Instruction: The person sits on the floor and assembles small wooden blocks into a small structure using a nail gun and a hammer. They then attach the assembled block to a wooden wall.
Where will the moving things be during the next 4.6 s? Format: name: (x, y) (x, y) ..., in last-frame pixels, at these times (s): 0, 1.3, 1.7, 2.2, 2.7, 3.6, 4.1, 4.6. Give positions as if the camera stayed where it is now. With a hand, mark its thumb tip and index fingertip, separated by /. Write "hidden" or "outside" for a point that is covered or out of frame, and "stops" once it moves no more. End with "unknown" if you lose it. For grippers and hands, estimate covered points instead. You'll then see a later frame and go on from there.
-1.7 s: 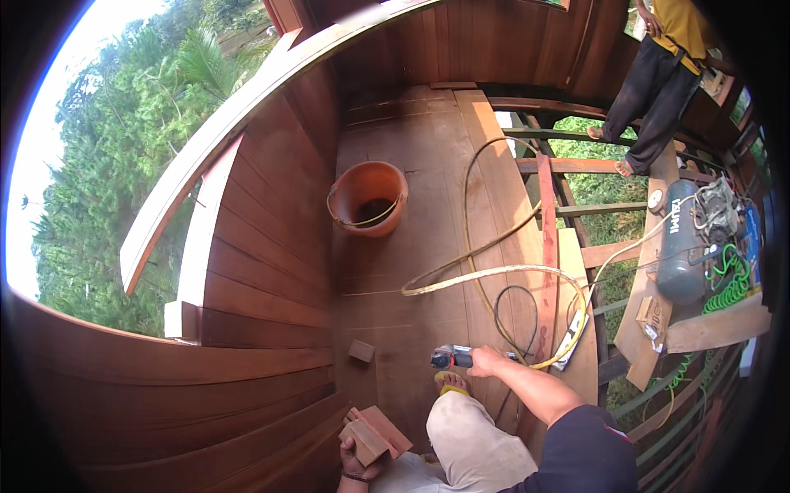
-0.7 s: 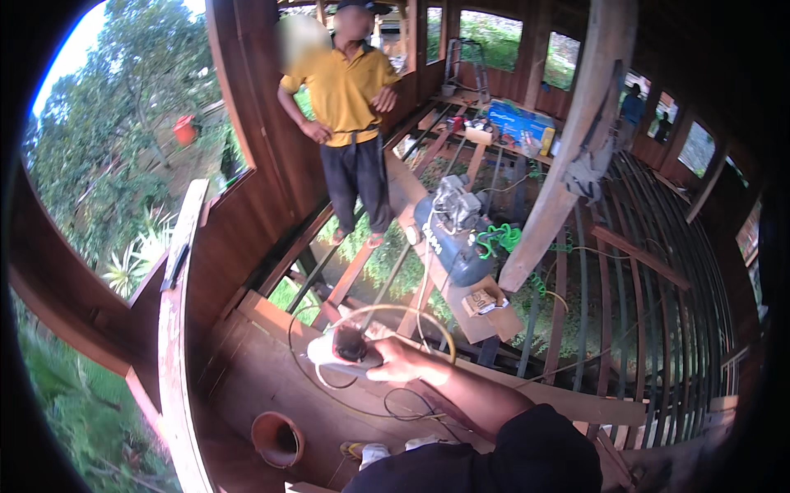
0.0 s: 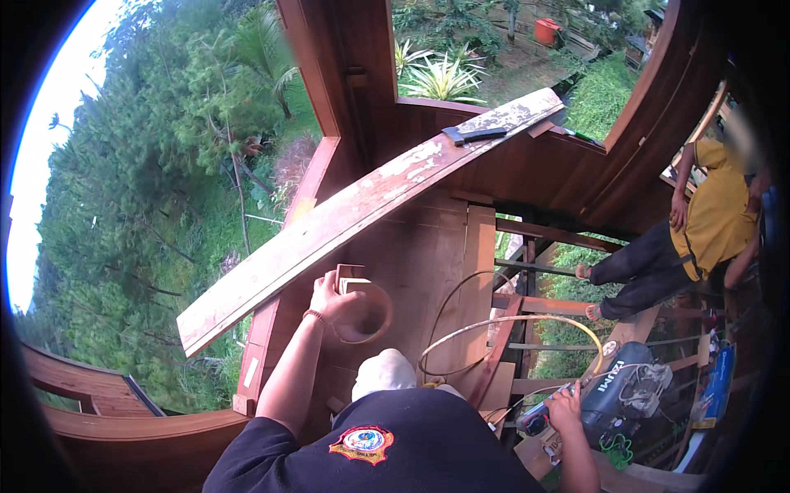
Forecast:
pneumatic nail gun: (543, 415) (527, 225) (539, 231) (557, 221) (558, 151) (555, 124) (495, 141) (456, 152)
small wooden block assembly: (354, 286) (347, 213) (347, 213) (347, 213) (347, 213) (347, 213) (339, 224) (335, 228)
small wooden block assembly: (349, 272) (328, 219) (328, 219) (328, 219) (328, 219) (328, 219) (328, 219) hidden
yellow air hose: (549, 318) (500, 147) (486, 166) (469, 174) (440, 209) (585, 195) (557, 176) (534, 162)
left hand: (359, 296)/(342, 273) (454, 192)/(454, 162) (521, 226)/(524, 220) (517, 221)/(519, 217) (529, 182)/(519, 178) (380, 209)/(368, 206) (353, 240)/(339, 230) (343, 229)/(329, 226)
right hand: (550, 407)/(546, 406) (527, 225)/(527, 227) (555, 238)/(549, 239) (574, 204)/(556, 193) (544, 164)/(551, 161) (567, 143)/(563, 129) (513, 148)/(511, 142) (479, 158)/(476, 157)

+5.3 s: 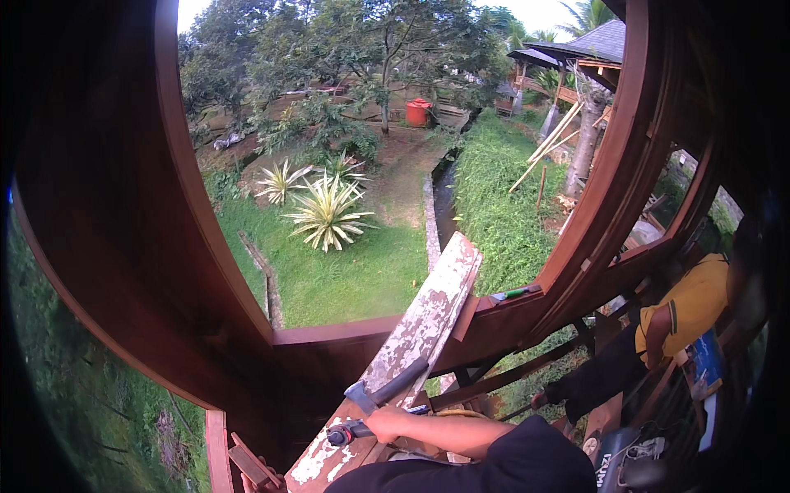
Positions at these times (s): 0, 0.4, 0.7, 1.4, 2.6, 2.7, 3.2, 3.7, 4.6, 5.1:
small wooden block assembly: (251, 463) (255, 423) (274, 427) (67, 171) (69, 129) (71, 129) (74, 125) stops
left hand: (250, 469)/(252, 458) (277, 421)/(260, 412) (259, 440)/(270, 419) (76, 182)/(54, 150) (72, 151)/(60, 109) (74, 152)/(62, 109) (78, 150)/(64, 108) (69, 148)/(63, 134) (65, 155)/(62, 129) (63, 167)/(61, 142)
right hand: (384, 432)/(378, 430) (377, 437)/(373, 433) (380, 435)/(377, 430) (380, 434)/(378, 423) (375, 424)/(375, 416) (374, 424)/(375, 416) (373, 421)/(375, 413) stops

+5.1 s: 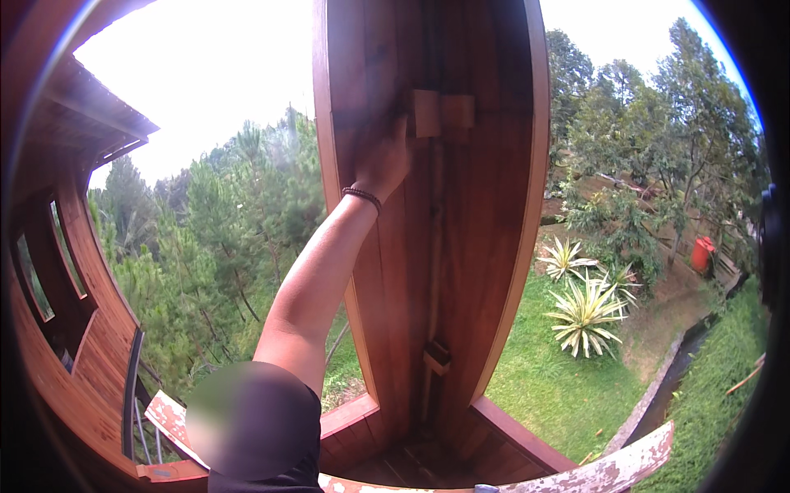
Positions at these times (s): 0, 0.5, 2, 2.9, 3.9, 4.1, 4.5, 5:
pneumatic nail gun: hidden outside (464, 492) (488, 459) (596, 432) (616, 401) (521, 226) (456, 175)
yellow air hose: hidden hidden hidden hidden outside (493, 490) (463, 412) (437, 362)
left hand: (398, 140)/(402, 117) (406, 139)/(411, 94) (407, 132)/(410, 86) (408, 145)/(409, 97) unknown
right hand: outside outside outside (474, 483)/(483, 473) (573, 472)/(587, 449) (612, 443)/(619, 404) (500, 262)/(502, 247) (443, 204)/(446, 200)

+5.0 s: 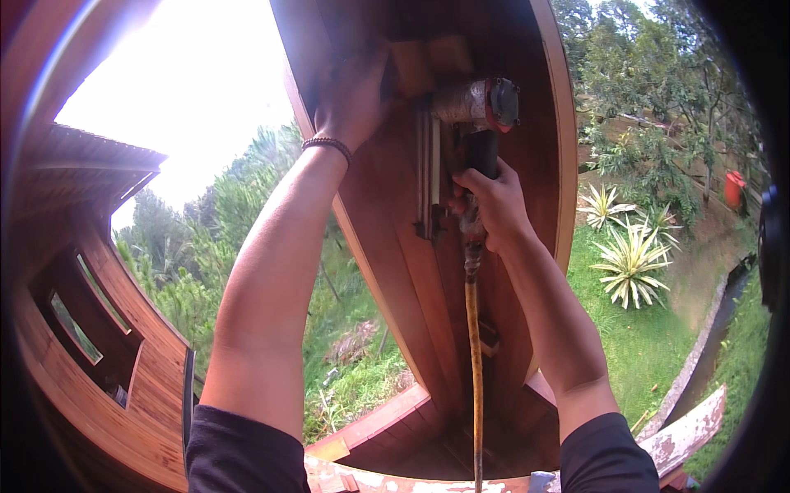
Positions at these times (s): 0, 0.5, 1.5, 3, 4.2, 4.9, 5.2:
pneumatic nail gun: (467, 136) (471, 134) (534, 89) (416, 38) (559, 137) (409, 429) (393, 456)
small wooden block assembly: (407, 69) (403, 71) (382, 74) hidden (370, 85) hidden hidden
yellow air hose: (475, 364) (471, 359) (506, 380) (418, 357) (452, 447) hidden hidden
left hand: (394, 96)/(382, 47) (400, 103)/(387, 50) (411, 96)/(388, 44) (386, 289)/(416, 300) (367, 395)/(380, 382) outside outside
right hand: (457, 174)/(461, 168) (462, 169)/(463, 162) (535, 134)/(543, 130) (395, 49)/(401, 58) (546, 162)/(555, 159) (396, 446)/(405, 440) (398, 478)/(404, 467)

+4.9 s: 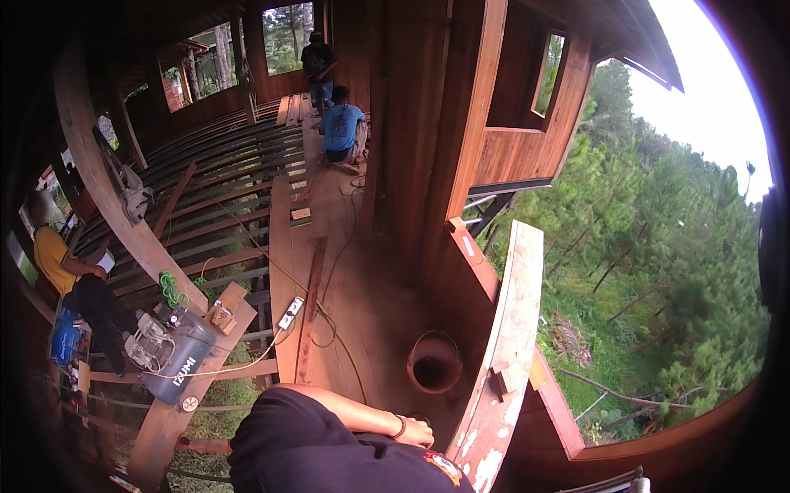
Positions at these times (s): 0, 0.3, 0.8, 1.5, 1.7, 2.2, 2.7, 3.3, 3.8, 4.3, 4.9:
pneumatic nail gun: (617, 484) (574, 461) (501, 469) outside outside outside outside outside outside stops
small wooden block assembly: (504, 381) (504, 381) (504, 381) (502, 387) (501, 386) (518, 424) (578, 472) (600, 484) stops
left hand: (424, 455)/(425, 448) (408, 430)/(410, 422) (402, 385)/(402, 380) (483, 380)/(511, 375) (483, 378)/(507, 372) (528, 406)/(516, 427) (566, 475)/(584, 457) (590, 485)/(599, 476) (604, 480)/(603, 477) stops
right hand: (605, 476)/(604, 479) (551, 465)/(556, 467) (474, 478)/(492, 474) outside outside outside outside outside outside stops

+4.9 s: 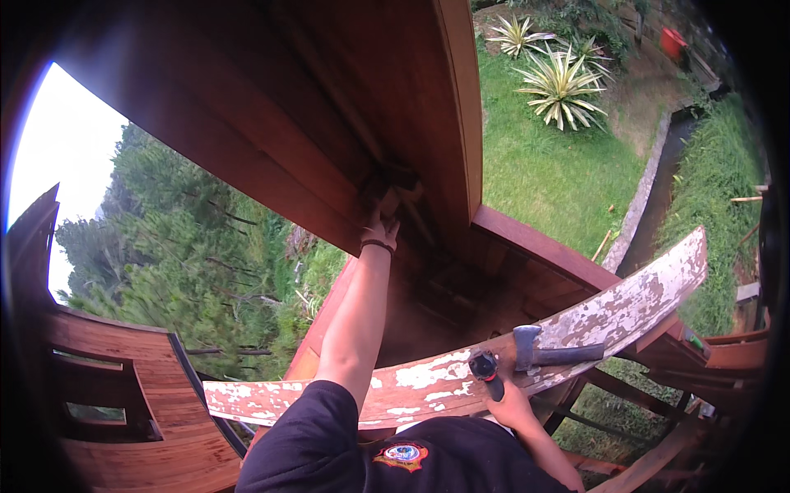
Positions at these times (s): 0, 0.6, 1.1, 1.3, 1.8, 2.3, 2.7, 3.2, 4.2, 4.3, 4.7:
pneumatic nail gun: (488, 373) (501, 372) (502, 370) (507, 367) (505, 365) (500, 363) (496, 360) (497, 361) (493, 376) (493, 376) (481, 379)
small wooden block assembly: (380, 195) (395, 204) (397, 308) (399, 382) (401, 376) (404, 382) (406, 374) (397, 294) (384, 199) (384, 200) (389, 222)
left hand: (373, 199)/(377, 207) (387, 204)/(391, 200) (403, 323)/(379, 288) (404, 397)/(400, 358) (413, 390)/(386, 379) (401, 367)/(387, 373) (403, 361)/(394, 369) (393, 295)/(400, 296) (378, 201)/(384, 199) (379, 201)/(384, 200) (384, 229)/(384, 229)

